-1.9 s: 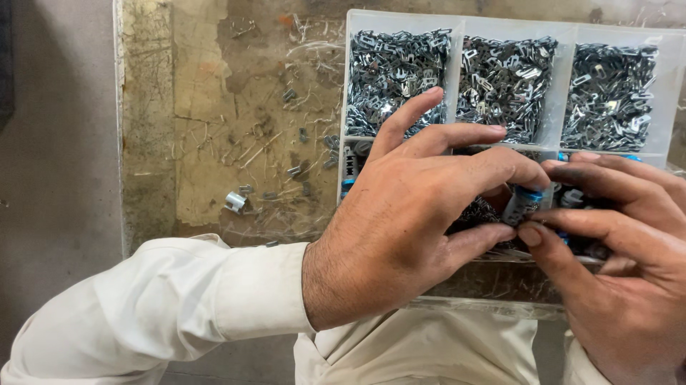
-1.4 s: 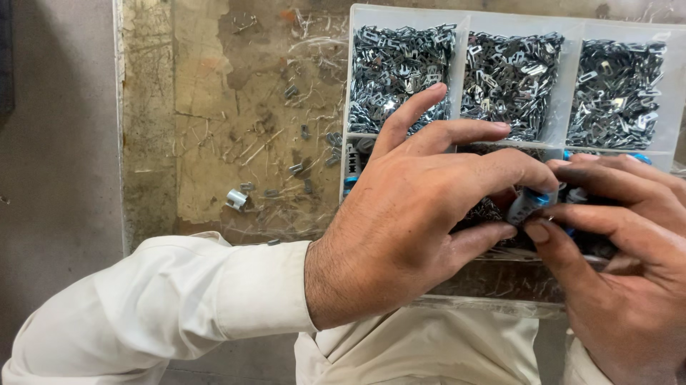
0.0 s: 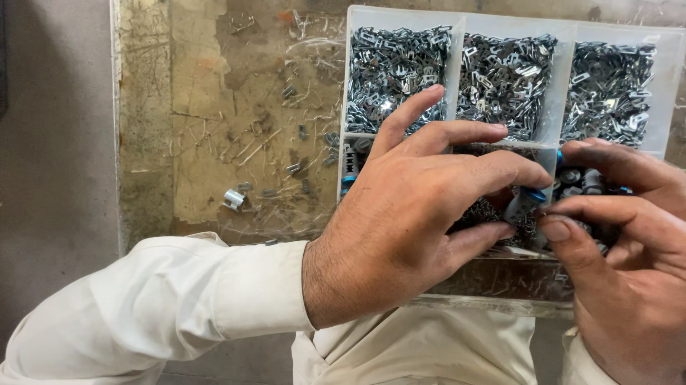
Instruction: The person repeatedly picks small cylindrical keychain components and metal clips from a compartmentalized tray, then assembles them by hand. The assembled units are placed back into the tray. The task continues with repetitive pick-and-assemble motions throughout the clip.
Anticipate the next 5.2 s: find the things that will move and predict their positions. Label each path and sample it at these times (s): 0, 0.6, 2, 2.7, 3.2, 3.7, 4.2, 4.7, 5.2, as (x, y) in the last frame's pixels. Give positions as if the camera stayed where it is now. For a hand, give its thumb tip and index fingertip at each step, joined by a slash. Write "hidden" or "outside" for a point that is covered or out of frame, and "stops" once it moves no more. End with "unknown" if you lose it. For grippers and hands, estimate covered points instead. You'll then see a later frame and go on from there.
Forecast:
grey lock cylinder with blue cap: (524, 204) (526, 207) (520, 194) (525, 207) (531, 194) outside (443, 346) (472, 379) (455, 357)
black-headed keys on a ring: hidden hidden hidden hidden hidden hidden outside (667, 259) (633, 247)
left hand: (503, 242)/(541, 184) (505, 247)/(544, 189) (502, 231)/(543, 174) (508, 247)/(536, 183) (508, 225)/(553, 168) outside (442, 350)/(449, 317) outside/(474, 351) outside/(456, 332)
right hand: (547, 220)/(556, 213) (548, 215)/(556, 218) (522, 227)/(535, 202) (539, 210)/(550, 208) (544, 208)/(559, 190) outside outside (643, 270)/(673, 242) (653, 308)/(668, 293)

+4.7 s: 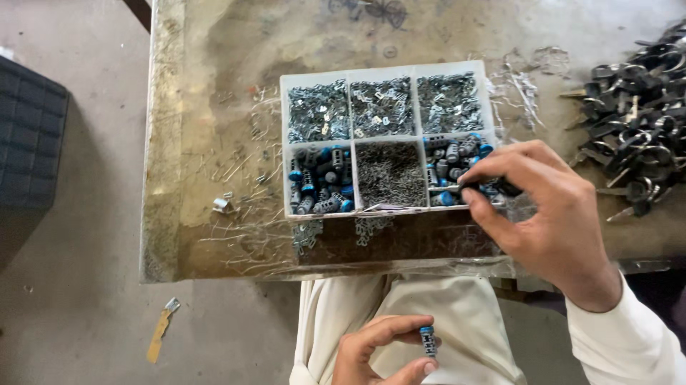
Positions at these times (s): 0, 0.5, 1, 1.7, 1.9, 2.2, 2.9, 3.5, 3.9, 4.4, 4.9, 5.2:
grey lock cylinder with blue cap: (428, 341) (408, 320) (376, 296) (380, 289) (385, 289) (392, 290) (400, 291) (384, 284) (381, 282) (368, 288) (369, 293) (373, 294)
left hand: (433, 366)/(426, 320) (414, 342)/(406, 302) (384, 315)/(374, 278) (386, 308)/(378, 273) (392, 308)/(383, 274) (400, 310)/(390, 270) (404, 311)/(397, 267) (392, 303)/(381, 265) (388, 302)/(377, 264) (374, 306)/(364, 268) (375, 313)/(365, 275) (378, 314)/(369, 275)
right hand: (468, 193)/(471, 172) (487, 218)/(489, 205) (401, 251)/(393, 227) (413, 260)/(410, 237) (422, 269)/(423, 255) (422, 292)/(427, 279) (416, 287)/(415, 270) (409, 265)/(410, 253) (412, 268)/(410, 251) (411, 311)/(397, 293) (405, 267)/(393, 251) (401, 306)/(397, 285)

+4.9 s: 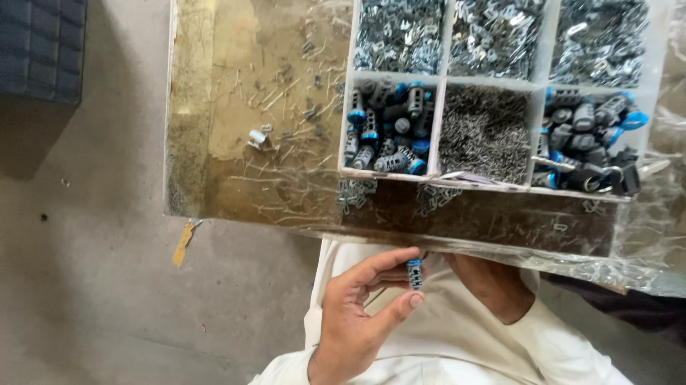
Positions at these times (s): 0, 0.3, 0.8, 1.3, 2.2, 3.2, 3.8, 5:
grey lock cylinder with blue cap: (415, 275) (419, 276) (427, 281) (427, 284) (348, 256) (427, 277) (407, 268) (414, 271)
left hand: (420, 299)/(412, 252) (423, 301)/(416, 253) (432, 308)/(426, 259) (431, 308)/(427, 258) (356, 277)/(346, 235) (432, 302)/(427, 252) (414, 292)/(406, 245) (420, 296)/(413, 247)
right hand: (446, 240)/(437, 220) (435, 281)/(432, 257) (471, 300)/(473, 279) (446, 291)/(446, 270) (375, 243)/(363, 212) (443, 289)/(449, 274) (439, 249)/(431, 226) (432, 279)/(431, 262)

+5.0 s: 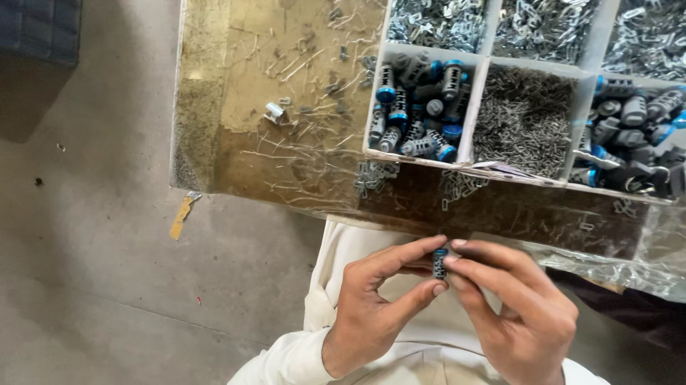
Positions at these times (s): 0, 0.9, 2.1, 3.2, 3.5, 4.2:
grey lock cylinder with blue cap: (439, 263) (371, 238) (450, 267) (486, 283) (489, 285) (482, 282)
left hand: (444, 289)/(439, 238) (376, 260)/(368, 215) (449, 293)/(449, 241) (491, 310)/(487, 258) (489, 310)/(491, 258) (483, 309)/(483, 255)
right hand: (457, 272)/(459, 255) (399, 227)/(385, 198) (456, 281)/(464, 268) (512, 302)/(522, 288) (495, 298)/(506, 286) (492, 294)/(503, 282)

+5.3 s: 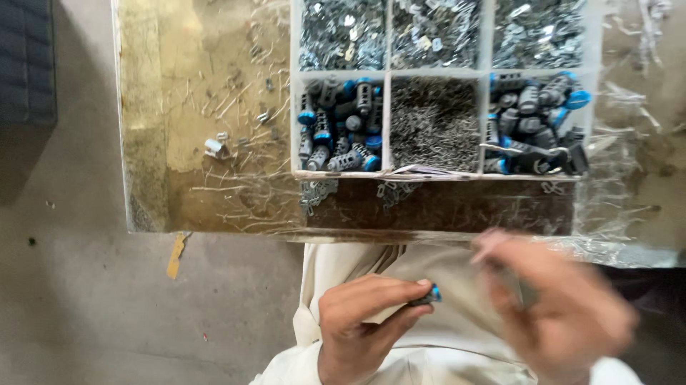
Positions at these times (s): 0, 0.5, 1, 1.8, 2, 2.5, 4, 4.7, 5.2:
grey lock cylinder with blue cap: (427, 296) (417, 290) (411, 283) hidden hidden hidden hidden hidden hidden
black-headed keys on a ring: (549, 160) (510, 286) (468, 279) hidden hidden hidden hidden hidden hidden
grey lock cylinder with blue cap: (364, 96) (364, 96) (364, 96) (364, 96) (361, 90) (413, 205) (455, 139) (460, 143) (463, 137)
left hand: (430, 310)/(424, 281) (415, 304)/(414, 279) (409, 296)/(411, 271) (338, 205)/(325, 173) (352, 139)/(342, 97) (384, 235)/(381, 208) (423, 142)/(437, 77) (428, 143)/(443, 75) (432, 138)/(446, 70)
right hand: (481, 256)/(493, 230) (533, 259)/(523, 248) (457, 275)/(451, 248) (432, 313)/(416, 281) (493, 279)/(503, 228) (466, 272)/(479, 233) (472, 133)/(477, 125) (473, 154)/(477, 135) (474, 144)/(482, 130)

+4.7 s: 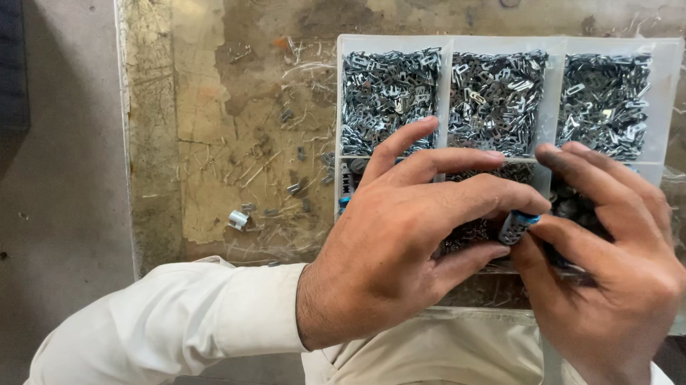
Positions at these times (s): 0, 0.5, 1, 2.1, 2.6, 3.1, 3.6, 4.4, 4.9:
right hand: (527, 238)/(537, 224) (530, 230)/(543, 220) (547, 243)/(555, 234) (529, 240)/(540, 225) (530, 238)/(541, 223) (518, 239)/(534, 225) (514, 234)/(532, 221) (531, 239)/(547, 236) (531, 242)/(551, 242)

